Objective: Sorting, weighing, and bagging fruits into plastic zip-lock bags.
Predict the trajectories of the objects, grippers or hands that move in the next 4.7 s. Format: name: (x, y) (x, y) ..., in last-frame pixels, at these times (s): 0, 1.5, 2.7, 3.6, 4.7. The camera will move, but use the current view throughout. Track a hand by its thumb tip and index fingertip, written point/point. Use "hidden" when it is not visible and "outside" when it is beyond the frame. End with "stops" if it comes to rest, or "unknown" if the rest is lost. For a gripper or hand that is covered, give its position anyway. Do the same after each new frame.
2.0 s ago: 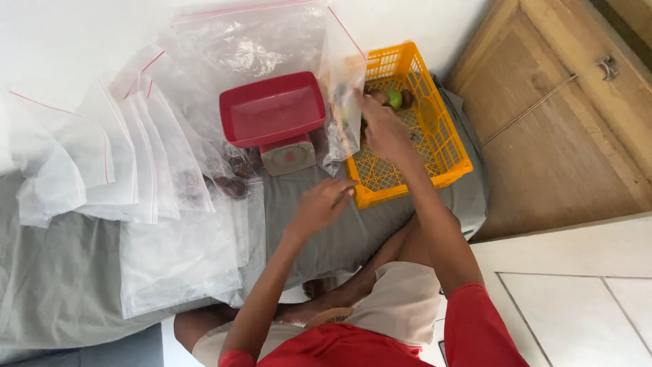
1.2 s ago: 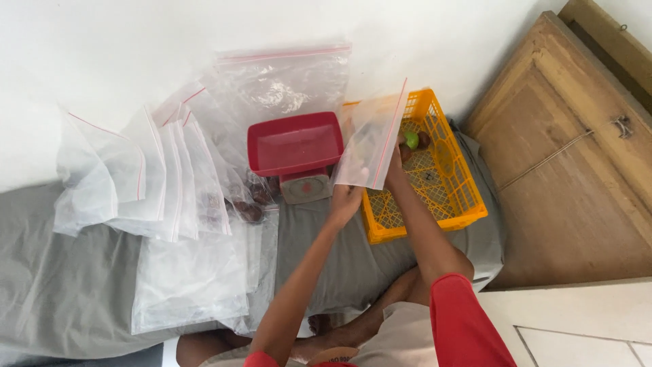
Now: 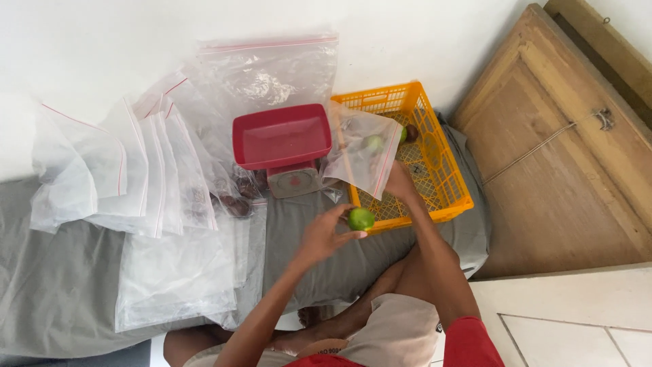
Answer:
small yellow-green lime: (361, 218) (264, 134) stops
small green lime: (374, 144) (403, 150) (378, 147) (305, 122) (297, 126)
left hand: (367, 235)/(357, 208) (271, 140)/(256, 122) (376, 163)/(376, 136) (303, 139)/(303, 113) (291, 139)/(293, 111)
right hand: (373, 171)/(380, 155) (390, 153)/(408, 143) (396, 138)/(375, 149) (403, 151)/(398, 126) (395, 137)/(423, 131)

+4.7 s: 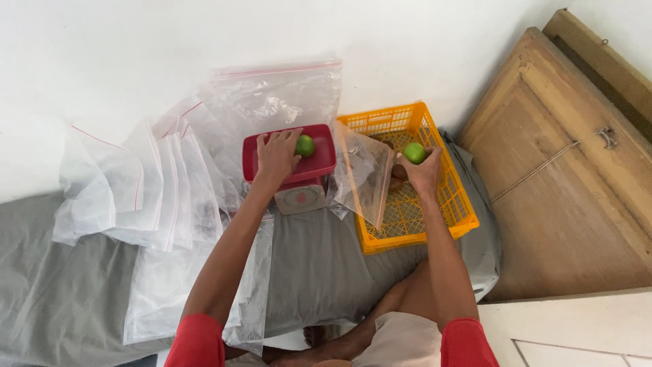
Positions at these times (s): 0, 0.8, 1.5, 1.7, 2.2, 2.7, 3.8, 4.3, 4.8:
large dark green lime: (414, 153) (307, 170) (293, 161) (294, 163) (287, 167) stops
left hand: (298, 158)/(300, 131) (311, 187)/(300, 158) (297, 174)/(286, 153) (298, 169)/(284, 157) (253, 193)/(252, 186) (192, 286)/(176, 273) (195, 285)/(196, 282) stops
right hand: (399, 155)/(426, 149) (359, 167)/(334, 181) (372, 195)/(382, 184) (372, 197)/(379, 189) (372, 200)/(377, 190) (372, 200)/(372, 190) (371, 201)/(373, 189) (343, 215)/(340, 220) (203, 265)/(222, 269)

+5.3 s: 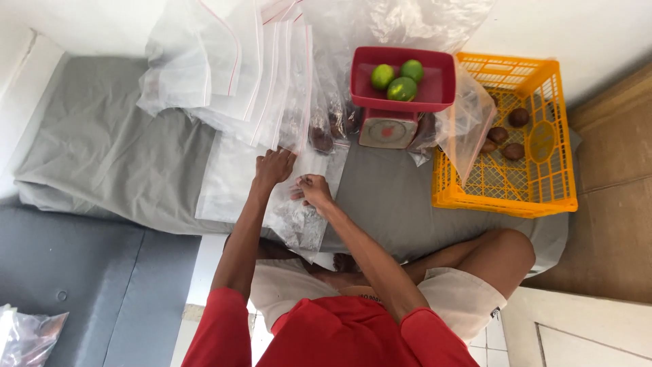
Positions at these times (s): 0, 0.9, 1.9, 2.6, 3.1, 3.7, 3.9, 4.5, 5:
empty clear zip-lock bag: (285, 194) (309, 211) (362, 195) (356, 194) (362, 213) (388, 193) (379, 191) (379, 187) (379, 202)
left hand: (294, 155)/(289, 159) (284, 146)/(278, 149) (307, 172)/(299, 176) (358, 210)/(363, 198) (379, 250)/(375, 234) (329, 215)/(321, 200) (324, 190)/(321, 181) (345, 182)/(338, 168) (326, 179)/(333, 184)
right hand: (297, 181)/(294, 182) (361, 238)/(358, 234) (441, 228)/(455, 215) (407, 231)/(435, 207) (404, 234)/(408, 228) (464, 213)/(473, 204) (444, 214)/(448, 204) (437, 199)/(438, 188) (440, 206)/(435, 200)

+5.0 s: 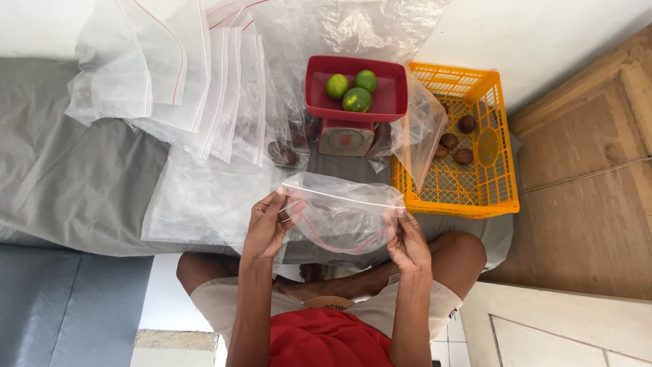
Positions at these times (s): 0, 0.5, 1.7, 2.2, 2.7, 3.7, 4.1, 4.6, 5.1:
zip-lock bag with brown fruit: (417, 131) (417, 131) (417, 131) (439, 113) (424, 87) (421, 128) stops
empty clear zip-lock bag: (339, 212) (338, 219) (345, 213) (334, 210) (333, 210) (310, 213) (341, 158) (343, 175) (339, 194)
left hand: (283, 191)/(291, 196) (279, 195)/(286, 203) (297, 193)/(294, 203) (289, 190)/(282, 198) (288, 191)/(275, 198) (265, 202)/(260, 202) (263, 172)/(257, 152) (297, 204)/(285, 177) (294, 201)/(300, 197)
right hand: (400, 212)/(395, 206) (402, 230)/(397, 229) (445, 154)/(458, 154) (470, 109)/(476, 94) (442, 71)/(439, 54) (374, 195)/(372, 181) (432, 175)/(435, 158) (401, 199)/(413, 185) (395, 199)/(393, 192)

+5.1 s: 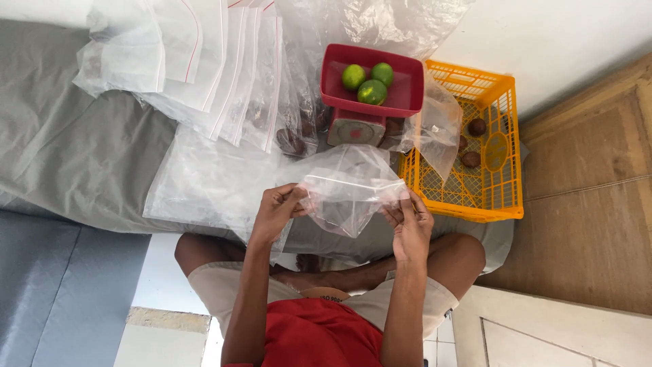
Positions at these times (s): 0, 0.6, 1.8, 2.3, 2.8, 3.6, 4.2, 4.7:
empty clear zip-lock bag: (348, 188) (356, 203) (362, 184) (353, 195) (340, 219) (349, 214) (356, 199) (350, 188)
left hand: (303, 190)/(308, 187) (292, 184)/(294, 190) (308, 199)/(299, 181) (304, 198)/(309, 189) (289, 201)/(288, 206) (302, 213)/(292, 217) (321, 215)/(308, 179) (296, 195)/(296, 177)
right hand: (404, 196)/(402, 190) (421, 206)/(419, 205) (419, 210)/(432, 203) (404, 199)/(404, 190) (396, 213)/(389, 209) (392, 240)/(401, 226) (409, 209)/(422, 202) (390, 209)/(407, 196)

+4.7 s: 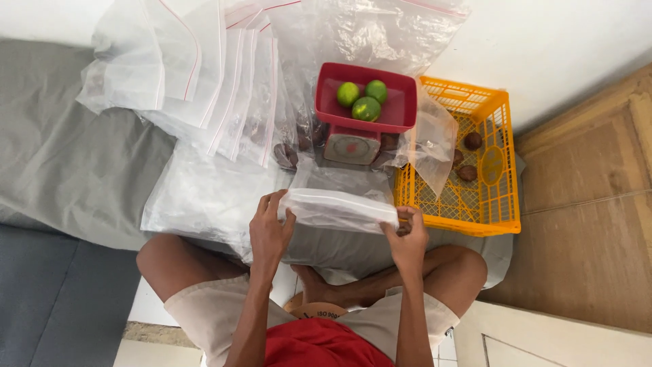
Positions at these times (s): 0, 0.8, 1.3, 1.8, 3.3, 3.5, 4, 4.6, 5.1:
empty clear zip-lock bag: (341, 202) (342, 211) (341, 223) (347, 215) (346, 211) (340, 216) (342, 225) (345, 232) (331, 223)
left hand: (287, 209)/(287, 191) (306, 209)/(309, 202) (285, 208)/(287, 214) (299, 217)/(294, 217) (299, 209)/(301, 198) (291, 210)/(298, 206) (286, 206)/(294, 207) (279, 212)/(286, 207) (283, 219)/(278, 218)
right hand: (383, 223)/(399, 210) (386, 213)/(385, 204) (395, 226)/(389, 224) (388, 246)/(398, 230) (395, 211)/(398, 200) (390, 217)/(390, 208) (402, 227)/(394, 219) (434, 237)/(428, 238) (383, 236)/(391, 212)

